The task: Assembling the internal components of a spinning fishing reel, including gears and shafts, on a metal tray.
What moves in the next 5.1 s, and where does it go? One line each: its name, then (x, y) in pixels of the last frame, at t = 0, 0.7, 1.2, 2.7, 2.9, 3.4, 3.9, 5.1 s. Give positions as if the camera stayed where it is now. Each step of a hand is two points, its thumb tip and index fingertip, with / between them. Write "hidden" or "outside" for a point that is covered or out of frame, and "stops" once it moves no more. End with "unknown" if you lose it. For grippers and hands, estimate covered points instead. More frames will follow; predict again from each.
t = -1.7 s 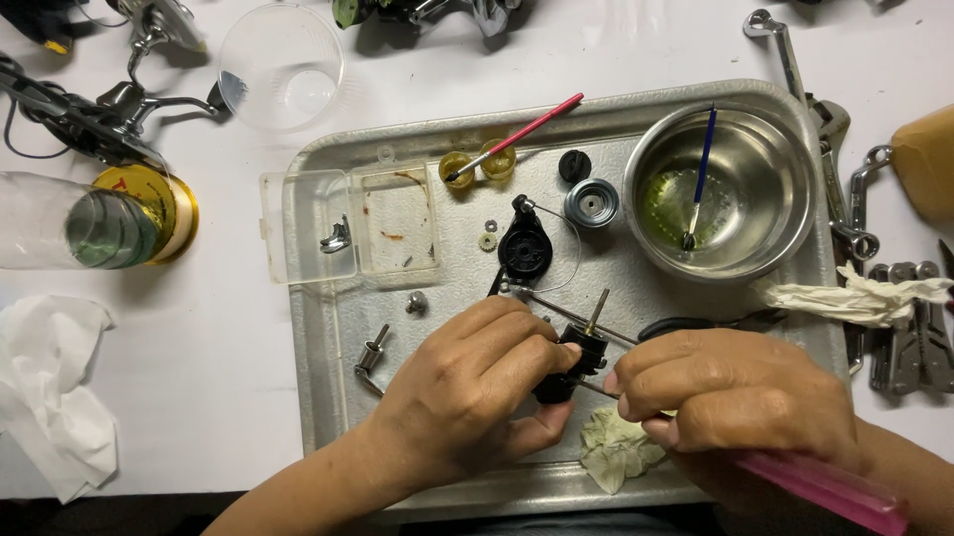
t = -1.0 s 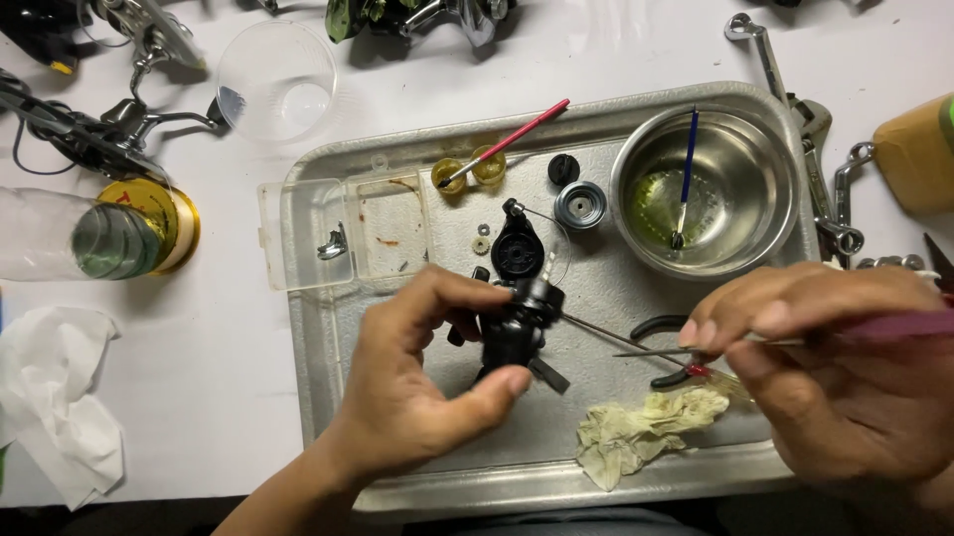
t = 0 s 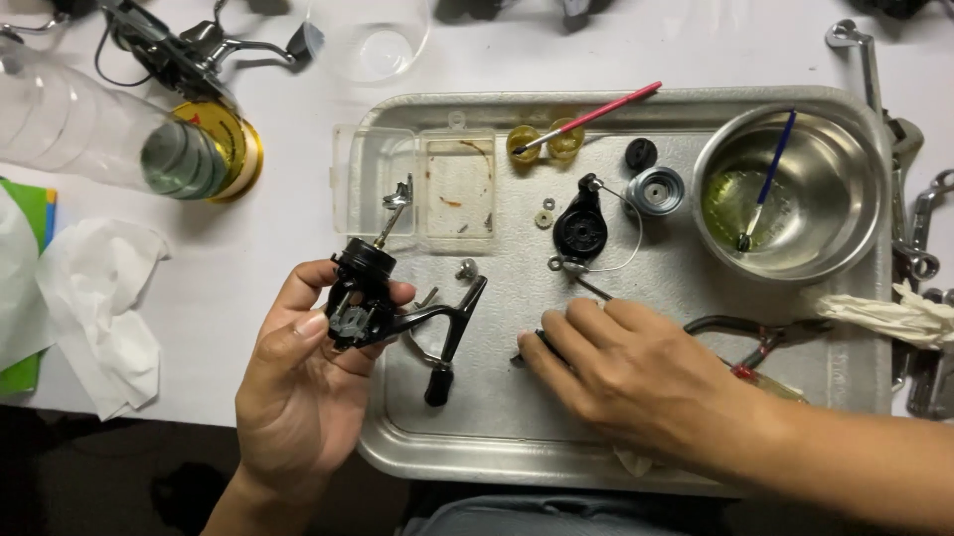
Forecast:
black spinning reel body: (362, 302) (420, 368) (481, 361) (556, 386) (569, 383) (589, 391) stops
black reel side cover: (537, 348) (515, 286) stops
silver drive gear with shaft: (588, 316) (588, 316) (588, 316) (609, 332) (623, 336) (625, 381) (621, 409) (595, 366)
left hand: (318, 322)/(344, 273) (402, 389)/(408, 332) (478, 400)/(439, 311) (548, 405)/(528, 395) (559, 396)/(551, 389) (580, 408)/(567, 368) (612, 435)/(583, 354) (594, 393)/(551, 334)
right hand: (553, 352)/(529, 332) (603, 290)/(582, 262) (656, 321)/(663, 313) (625, 345)/(619, 314) (629, 349)/(633, 321) (627, 406)/(627, 354) (634, 443)/(615, 385) (656, 354)/(665, 344)

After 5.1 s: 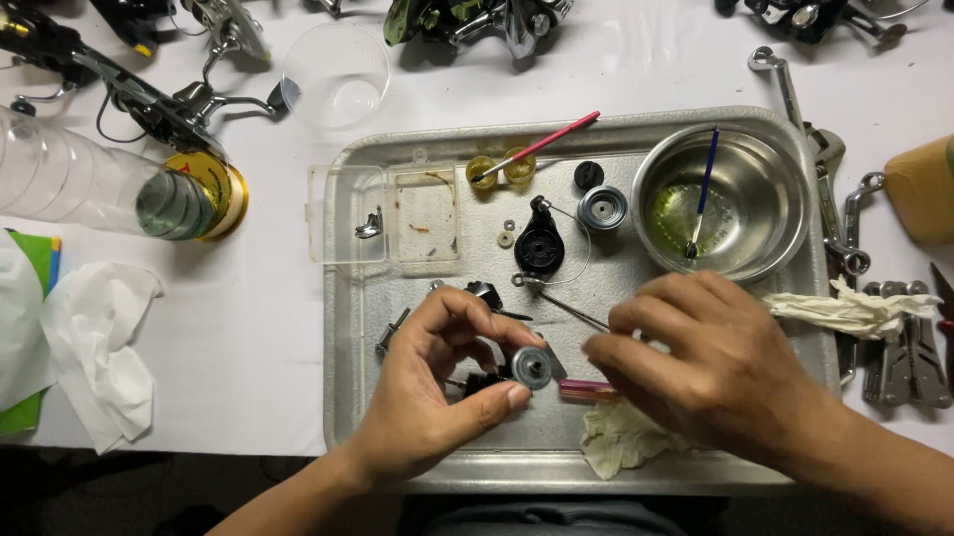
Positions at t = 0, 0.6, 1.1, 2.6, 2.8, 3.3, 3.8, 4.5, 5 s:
silver drive gear with shaft: (532, 366) (546, 347) (577, 347) (667, 337) (669, 339) (671, 341) (675, 340) (678, 341) (687, 353)
left hand: (528, 390)/(486, 338) (546, 367)/(534, 320) (572, 363)/(573, 314) (535, 323)/(522, 346) (536, 325)/(525, 343) (534, 320)/(527, 338) (537, 318)/(531, 337) (520, 324)/(512, 343) (540, 342)/(526, 351)
right hand: (589, 353)/(597, 343) (584, 345)/(592, 332) (589, 347)/(598, 333) (686, 337)/(685, 342) (690, 339)/(688, 341) (692, 340)/(690, 345) (696, 339)/(696, 344) (697, 342)/(698, 344) (705, 353)/(704, 354)

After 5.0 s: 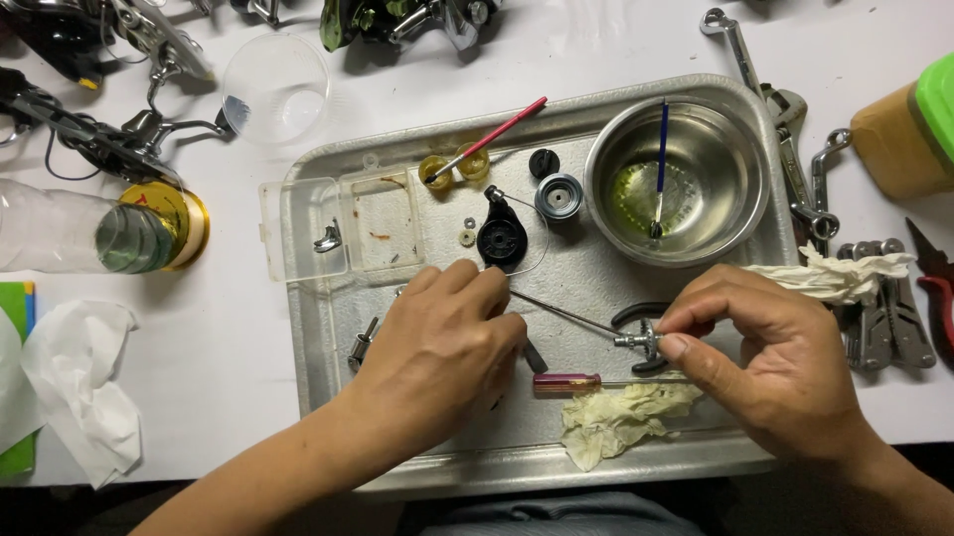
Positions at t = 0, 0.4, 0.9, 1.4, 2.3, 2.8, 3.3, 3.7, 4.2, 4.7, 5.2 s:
silver drive gear with shaft: (645, 341) (605, 379) (595, 375) (601, 372) (600, 365) (602, 362) (604, 365) (604, 367) (602, 372) (598, 373) (683, 330)
small metal ring bearing: hidden (535, 353) (559, 366) (570, 368) (575, 368) (580, 365) (584, 370) (584, 372) (581, 377) (580, 378) (657, 329)
left hand: (503, 341)/(489, 351) (538, 370)/(533, 360) (562, 385)/(553, 374) (561, 381)/(562, 373) (581, 379)/(570, 355) (589, 378)/(576, 359) (592, 379)/(581, 358) (591, 381)/(580, 363) (581, 379)/(574, 371) (584, 377)/(571, 367) (577, 371)/(568, 338)
right hand: (663, 339)/(665, 340) (623, 380)/(629, 374) (617, 377)/(618, 371) (626, 371)/(623, 362) (622, 367)/(617, 363) (625, 359)/(621, 359) (623, 364)/(622, 363) (623, 362)/(622, 364) (617, 370)/(620, 371) (615, 371)/(617, 372) (715, 334)/(711, 331)

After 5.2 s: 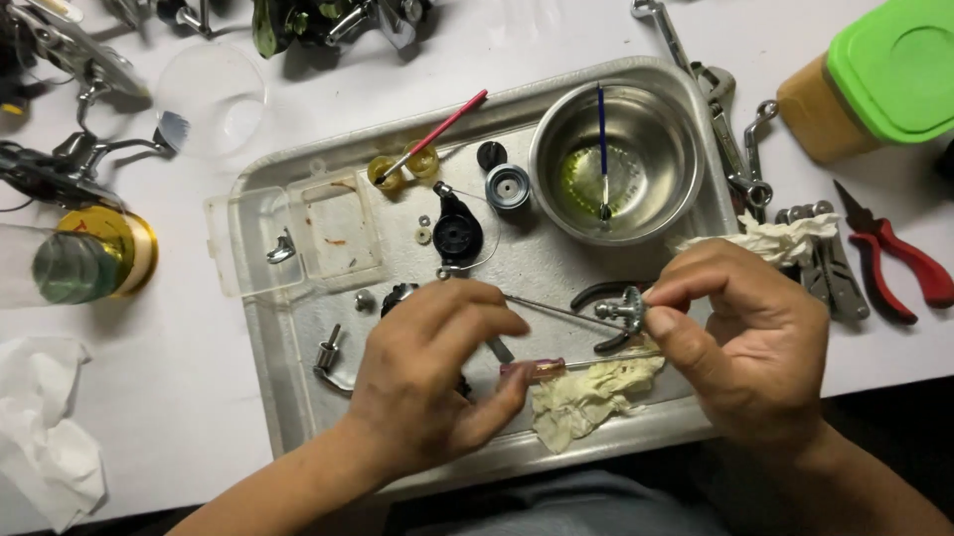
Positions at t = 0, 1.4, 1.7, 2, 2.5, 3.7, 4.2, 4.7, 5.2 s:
black spinning reel body: hidden hidden (424, 398) (435, 394) (435, 396) (468, 400) (456, 384) (472, 382) (480, 382)
silver drive gear with shaft: (628, 310) (733, 300) (709, 305) (689, 319) (576, 380) (563, 387) (528, 412) (501, 402) (497, 405)
left hand: (531, 359)/(519, 328) (490, 400)/(469, 383) (408, 444)/(400, 374) (414, 427)/(415, 379) (419, 433)/(411, 388) (431, 439)/(451, 365) (398, 402)/(433, 309) (420, 379)/(446, 323) (435, 389)/(452, 327)
right hand: (656, 310)/(653, 308) (758, 307)/(755, 290) (736, 313)/(735, 292) (719, 330)/(714, 307) (593, 375)/(587, 382) (582, 383)/(574, 391) (552, 412)/(553, 402) (519, 412)/(523, 392) (515, 418)/(522, 394)

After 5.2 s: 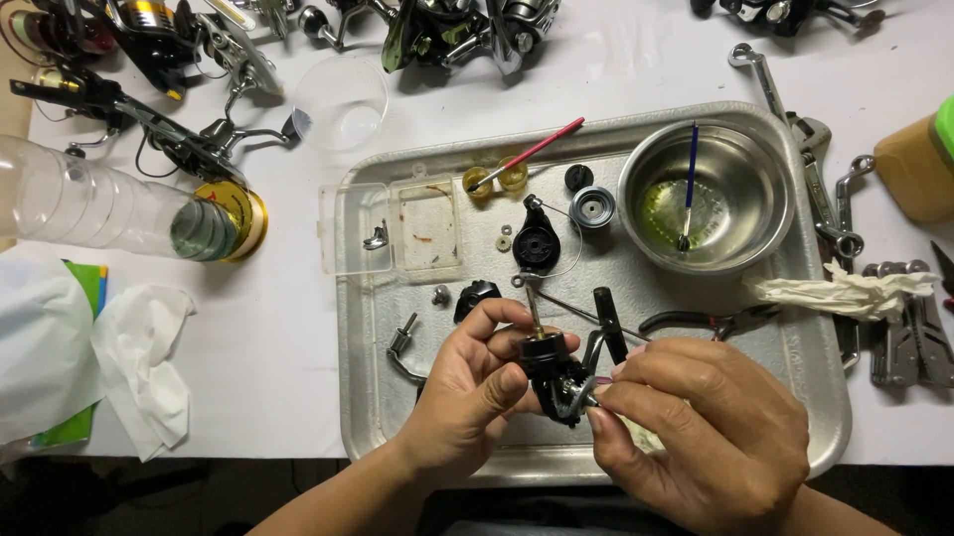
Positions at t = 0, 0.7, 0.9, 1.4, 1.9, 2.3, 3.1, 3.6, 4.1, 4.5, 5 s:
black spinning reel body: (555, 377) (556, 378) (555, 378) (559, 381) (559, 376) (562, 380) (564, 378) (564, 376) (572, 389) (578, 400) (582, 405)
silver drive gear with shaft: (581, 395) (581, 396) (582, 397) (587, 397) (591, 390) (597, 388) (612, 379) (611, 390) (602, 397) (608, 406) (610, 409)
left hand: (518, 374)/(529, 324) (527, 395)/(518, 334) (529, 399)/(516, 334) (535, 405)/(521, 339) (532, 379)/(526, 334) (538, 378)/(526, 334) (540, 366)/(529, 328) (534, 351)/(534, 331) (545, 362)/(540, 341) (552, 371)/(543, 349) (556, 379)/(547, 356)
right hand: (599, 408)/(606, 389) (591, 405)/(602, 389) (590, 407)/(601, 393) (594, 398)/(610, 396) (602, 385)/(616, 386) (604, 390)/(616, 386) (629, 378)/(632, 378) (625, 386)/(630, 385) (613, 391)/(616, 387) (626, 404)/(625, 402) (628, 407)/(627, 407)

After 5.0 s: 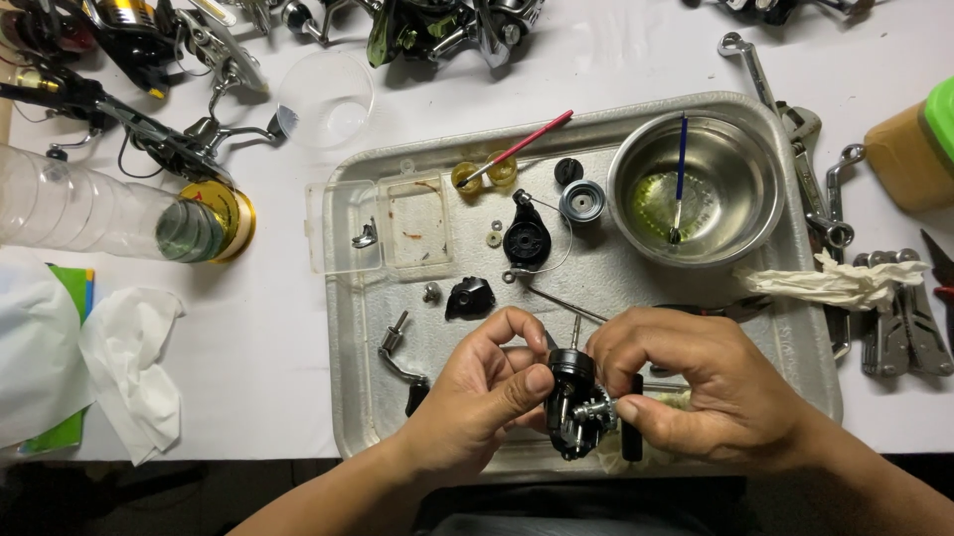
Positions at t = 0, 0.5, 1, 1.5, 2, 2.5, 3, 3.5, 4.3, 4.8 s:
black spinning reel body: (574, 402) (569, 400) (563, 392) (559, 386) (558, 386) (556, 381) (556, 363) (543, 306) stops
silver drive gear with shaft: (601, 406) (604, 400) (586, 395) (578, 389) (573, 391) (571, 395) (566, 365) (550, 304) (551, 295) (554, 289)
left hand: (547, 376)/(539, 353) (548, 372)/(541, 360) (539, 363)/(528, 358) (541, 356)/(526, 358) (540, 355)/(525, 358) (540, 360)/(519, 357) (541, 340)/(521, 337) (524, 295)/(511, 285) (520, 291)/(517, 270) (522, 299)/(542, 251)
right hand: (619, 404)/(618, 404) (620, 394)/(627, 396) (600, 392)/(616, 390) (591, 383)/(602, 382) (583, 388)/(593, 385) (582, 394)/(586, 381) (574, 366)/(579, 355) (563, 307)/(571, 292) (564, 304)/(571, 286) (564, 289)/(575, 278)

